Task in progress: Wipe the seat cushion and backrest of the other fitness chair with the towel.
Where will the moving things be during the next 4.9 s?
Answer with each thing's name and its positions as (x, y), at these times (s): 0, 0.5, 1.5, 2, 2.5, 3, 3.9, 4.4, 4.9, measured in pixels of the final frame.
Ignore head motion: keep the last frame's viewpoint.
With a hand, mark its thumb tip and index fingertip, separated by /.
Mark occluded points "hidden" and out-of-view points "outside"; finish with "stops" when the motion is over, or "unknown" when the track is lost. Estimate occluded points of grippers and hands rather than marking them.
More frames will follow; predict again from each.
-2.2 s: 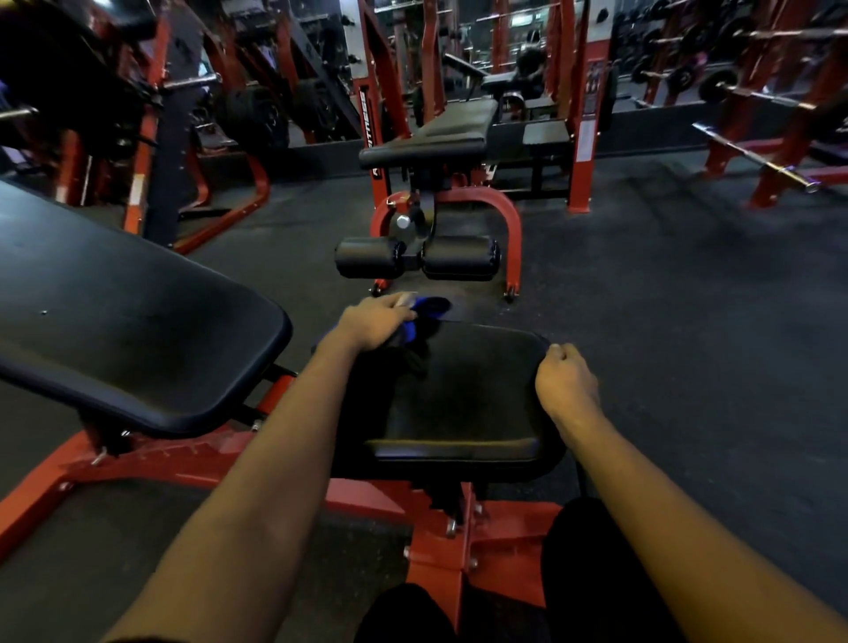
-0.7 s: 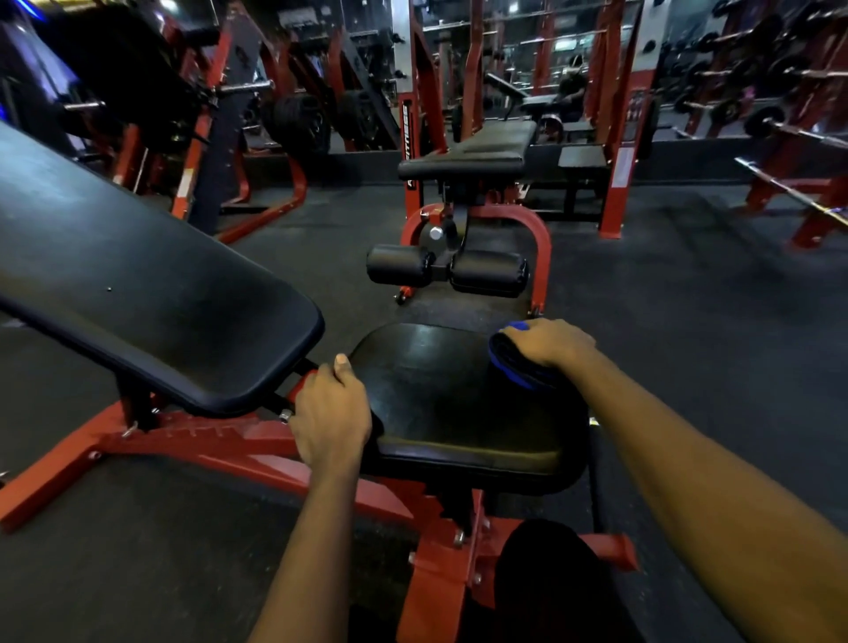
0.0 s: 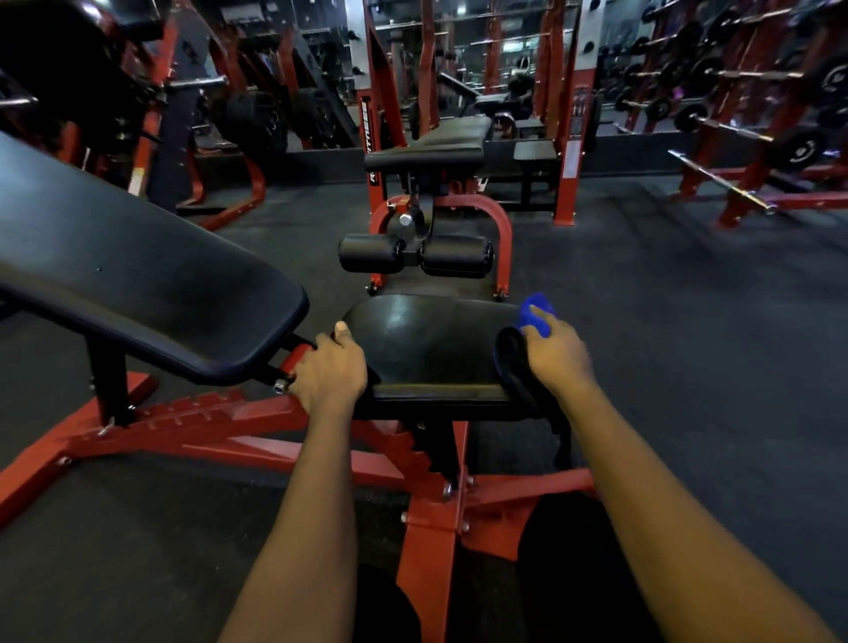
blue and black towel: (530, 347) (526, 335) (510, 338) (495, 378) (452, 382) (501, 369) (402, 328) (340, 392) (394, 321)
left hand: (336, 322)/(323, 342) (335, 326)/(329, 349) (324, 333)/(334, 362) (325, 334)/(331, 355) (290, 344)/(316, 354) (274, 359)/(315, 370) (196, 361)/(213, 378) (174, 356)/(158, 349) (198, 374)/(170, 361)
right hand: (526, 329)/(530, 311) (517, 314)/(522, 298) (483, 317)/(482, 297) (448, 379)/(454, 343) (401, 383)/(411, 361) (468, 365)/(474, 347) (369, 320)/(375, 298) (308, 398)/(290, 383) (372, 320)/(366, 313)

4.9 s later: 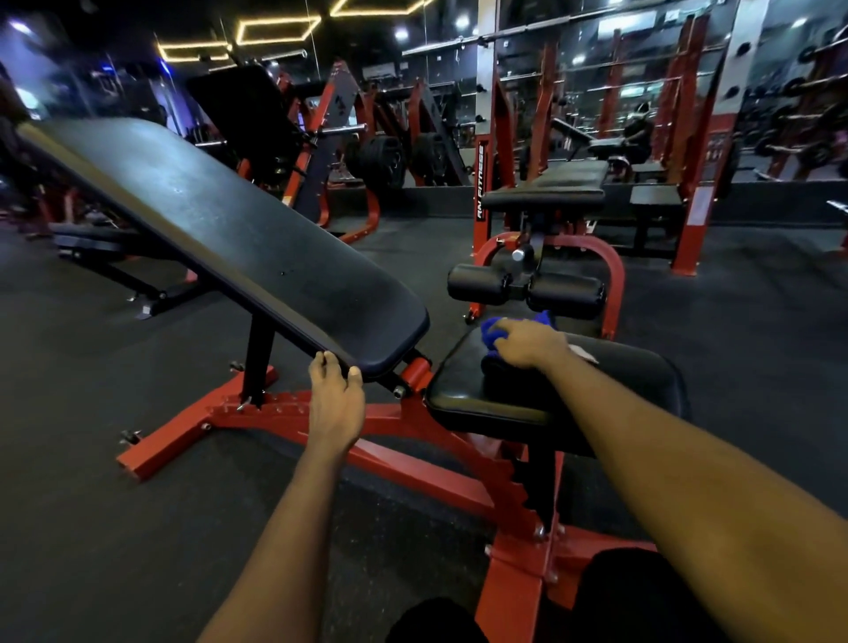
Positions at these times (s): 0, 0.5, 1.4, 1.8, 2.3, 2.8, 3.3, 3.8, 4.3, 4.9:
blue and black towel: (517, 347) (418, 357) (358, 294) (383, 292) (389, 297) (388, 283) (347, 262) (339, 255) (339, 275) (328, 296)
left hand: (351, 367)/(328, 352) (325, 361)/(322, 352) (251, 266)/(209, 271) (251, 275)/(211, 272) (250, 273)/(213, 271) (249, 275)/(211, 271) (249, 277)/(213, 271) (248, 280)/(212, 273) (248, 281)/(212, 274) (242, 287)/(213, 272)
right hand: (498, 343)/(490, 337) (407, 328)/(399, 316) (336, 288)/(345, 264) (364, 284)/(372, 264) (371, 291)/(390, 271) (369, 277)/(381, 258) (321, 250)/(321, 231) (316, 249)/(309, 227) (322, 278)/(313, 255) (313, 303)/(298, 279)

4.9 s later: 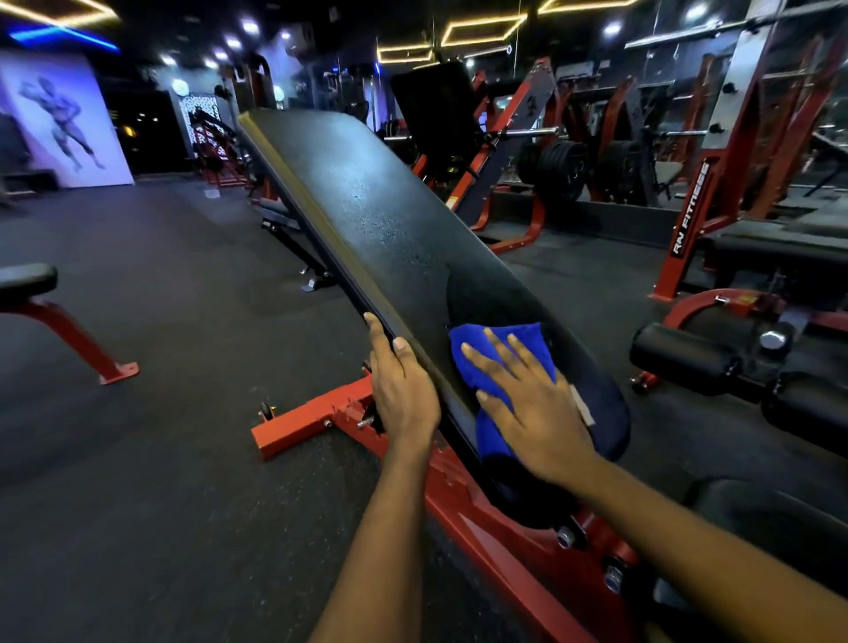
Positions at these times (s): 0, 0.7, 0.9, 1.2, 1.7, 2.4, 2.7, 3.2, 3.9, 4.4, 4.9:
blue and black towel: (505, 384) (481, 405) (455, 333) (502, 358) (492, 358) (527, 302) (537, 315) (604, 386) (605, 388) (565, 385) (523, 364)
left hand: (396, 340)/(369, 313) (377, 347)/(381, 309) (377, 337)/(383, 314) (380, 287)/(345, 285) (382, 294)/(347, 284) (386, 294)/(348, 282) (389, 298)/(349, 286) (389, 300)/(347, 291) (388, 296)/(348, 287) stops
right hand: (483, 392)/(469, 347) (459, 416)/(441, 363) (421, 336)/(411, 296) (480, 354)/(475, 318) (478, 370)/(459, 331) (504, 305)/(505, 279) (513, 298)/(515, 272) (589, 371)/(603, 347) (599, 358)/(619, 344) (540, 354)/(559, 327) (495, 352)/(500, 314)

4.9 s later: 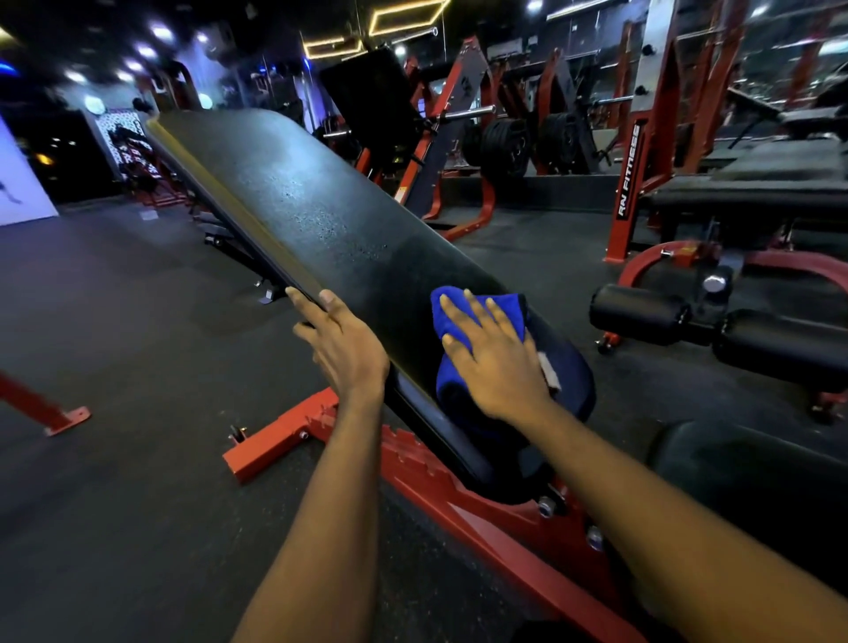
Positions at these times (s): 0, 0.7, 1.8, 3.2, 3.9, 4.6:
blue and black towel: (480, 342) (445, 326) (459, 267) (489, 392) (496, 393) (520, 350)
left hand: (323, 294)/(289, 288) (319, 295)/(289, 288) (324, 297)/(289, 290) (426, 322)/(410, 332) (328, 301)/(279, 291) (331, 304)/(288, 292)
right hand: (450, 335)/(450, 295) (419, 325)/(412, 286) (438, 257)/(438, 235) (558, 304)/(512, 349) (427, 384)/(463, 326) (464, 319)/(496, 288)

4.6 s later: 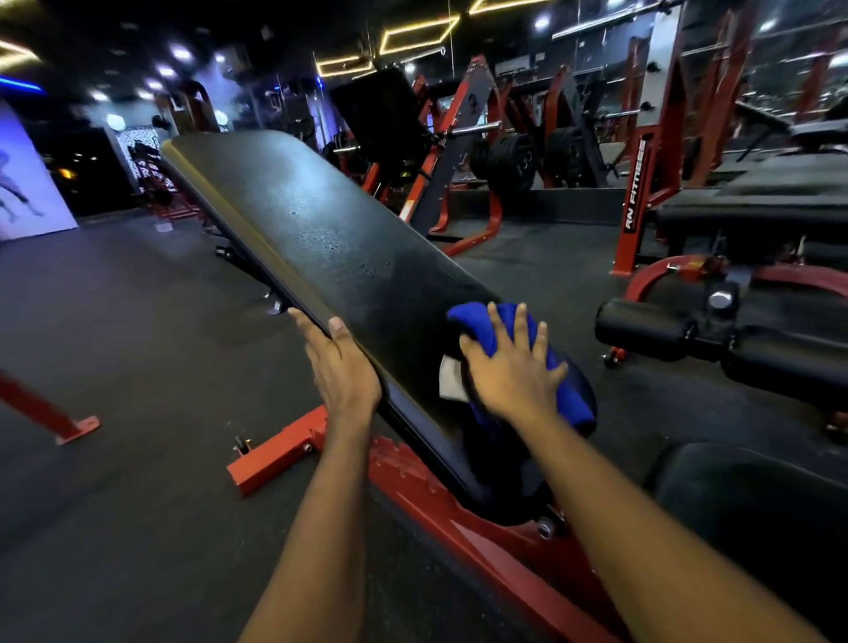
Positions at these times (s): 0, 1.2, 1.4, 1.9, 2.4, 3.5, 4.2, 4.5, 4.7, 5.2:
blue and black towel: (519, 367) (426, 329) (372, 288) (382, 301) (376, 271) (393, 226) (377, 207) (380, 211) (360, 197) (339, 185)
left hand: (332, 321)/(291, 309) (309, 323)/(296, 305) (290, 312)/(299, 304) (264, 290)/(257, 274) (238, 216)/(217, 225) (221, 209)/(205, 214) (219, 208)/(205, 211) (221, 209)/(206, 211) (213, 203)/(219, 214) (188, 173)/(177, 178)
right hand: (463, 336)/(495, 305) (369, 339)/(372, 286) (313, 281)/(325, 242) (326, 303)/(334, 257) (330, 275)/(343, 235) (355, 221)/(366, 193) (336, 201)/(347, 176) (337, 208)/(350, 181) (317, 187)/(329, 163) (298, 179)/(307, 154)

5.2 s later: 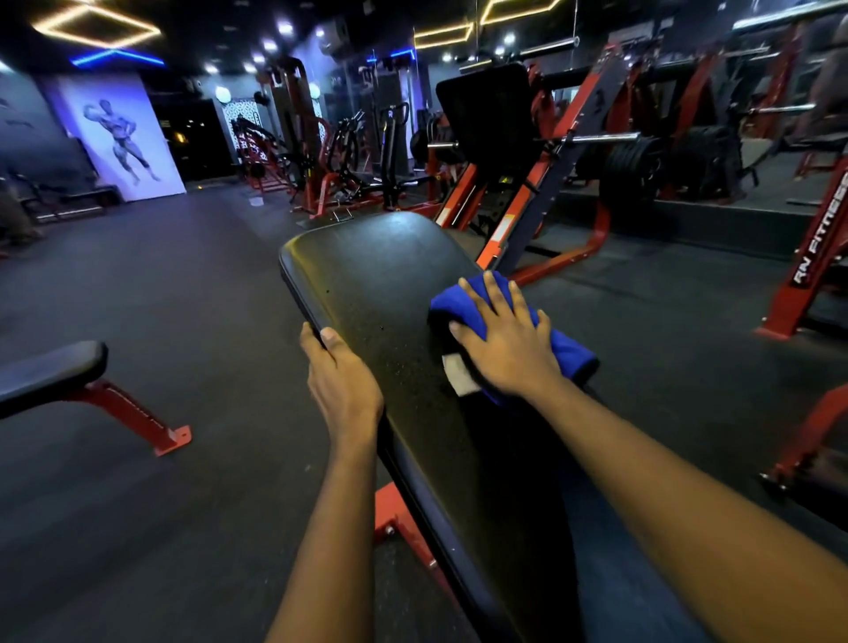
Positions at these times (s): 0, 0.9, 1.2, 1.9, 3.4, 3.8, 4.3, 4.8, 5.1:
blue and black towel: (507, 334) (471, 395) (471, 476) (463, 439) (468, 302) (423, 254) (382, 244) (362, 245) (370, 274)
left hand: (321, 331)/(303, 320) (310, 337)/(315, 331) (316, 344)/(315, 327) (305, 332)/(316, 323) (316, 334)/(301, 318) (317, 333)/(300, 317) (318, 335)/(303, 316) (314, 338)/(301, 320) (305, 343)/(302, 324)
right hand: (454, 324)/(465, 281) (405, 392)/(426, 333) (393, 481)/(417, 398) (403, 453)/(414, 376) (417, 283)/(431, 244) (380, 257)/(382, 219) (338, 251)/(334, 212) (317, 244)/(320, 209) (324, 276)/(319, 234)

